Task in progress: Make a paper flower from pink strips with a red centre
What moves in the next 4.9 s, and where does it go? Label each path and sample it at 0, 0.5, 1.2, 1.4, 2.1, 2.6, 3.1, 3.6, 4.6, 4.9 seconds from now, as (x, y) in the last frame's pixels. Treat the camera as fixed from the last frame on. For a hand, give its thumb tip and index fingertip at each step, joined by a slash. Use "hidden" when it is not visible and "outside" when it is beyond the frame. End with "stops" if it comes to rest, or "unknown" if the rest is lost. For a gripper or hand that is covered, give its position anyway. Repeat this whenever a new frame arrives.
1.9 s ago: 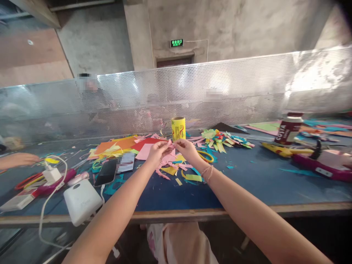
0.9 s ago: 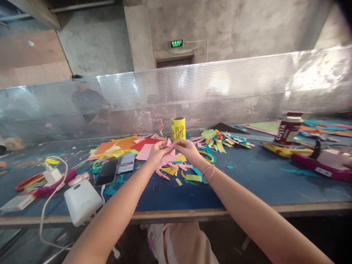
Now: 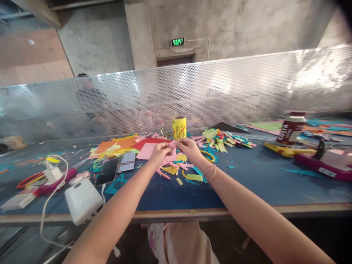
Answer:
left hand: (174, 148)/(174, 148) (174, 146)/(173, 148) (169, 142)/(171, 146) (170, 141)/(170, 143) (172, 142)/(171, 142) (175, 145)/(173, 143) stops
right hand: (175, 142)/(176, 145) (175, 144)/(175, 145) (173, 147)/(168, 147) (172, 149)/(167, 149) (175, 144)/(174, 145) (177, 141)/(177, 143) (174, 142)/(174, 144) (175, 145)/(173, 145) stops

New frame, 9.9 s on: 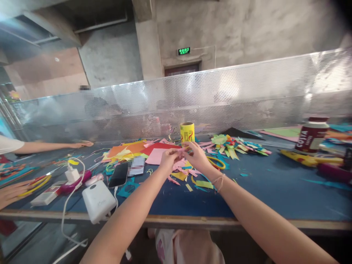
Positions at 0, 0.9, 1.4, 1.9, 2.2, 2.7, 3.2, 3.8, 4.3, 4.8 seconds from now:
right hand: (184, 152)/(181, 146) (186, 150)/(182, 150) (186, 151)/(181, 151) (184, 151)/(180, 152) (183, 151)/(178, 151) (184, 153)/(178, 154) (184, 155)/(176, 154) (183, 148)/(185, 148) (182, 148)/(184, 149) (181, 150)/(182, 149)

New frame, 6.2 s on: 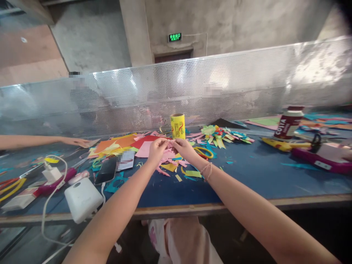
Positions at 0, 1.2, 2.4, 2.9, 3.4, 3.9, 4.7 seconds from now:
left hand: (170, 141)/(170, 144) (171, 138)/(168, 143) (172, 144)/(171, 143) stops

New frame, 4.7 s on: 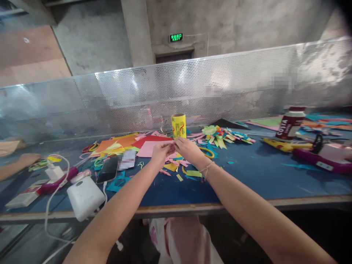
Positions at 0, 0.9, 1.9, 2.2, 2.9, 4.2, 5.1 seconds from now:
right hand: (175, 146)/(174, 147) (175, 146)/(172, 147) (175, 146)/(173, 147) (176, 147)/(174, 147) (176, 139)/(173, 139) (172, 142)/(174, 150) (171, 143)/(175, 149)

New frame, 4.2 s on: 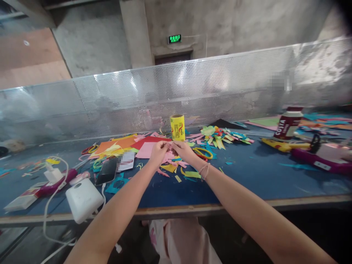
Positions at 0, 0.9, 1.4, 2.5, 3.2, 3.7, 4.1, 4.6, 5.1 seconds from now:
small folded pink paper strip: (171, 143) (171, 144) (170, 144) (177, 147) (178, 143) (174, 144) (173, 143) (195, 136) (175, 138)
crinkled pink paper strip: (163, 172) (163, 172) (163, 172) (161, 173) (161, 149) (162, 148) (163, 148) (159, 140) (166, 142)
left hand: (171, 143)/(170, 147) (171, 142)/(169, 148) (169, 142)/(166, 148) (168, 167)/(172, 162) (166, 146)/(161, 145) (165, 146)/(159, 144) (168, 147)/(161, 144) (161, 143)/(157, 141) (166, 143)/(163, 143)
right hand: (171, 143)/(173, 151) (170, 144)/(173, 150) (174, 140)/(176, 144) (179, 150)/(177, 150) (178, 140)/(180, 139) (175, 145)/(177, 144) (176, 143)/(176, 144) (197, 137)/(196, 138) (177, 140)/(178, 139)

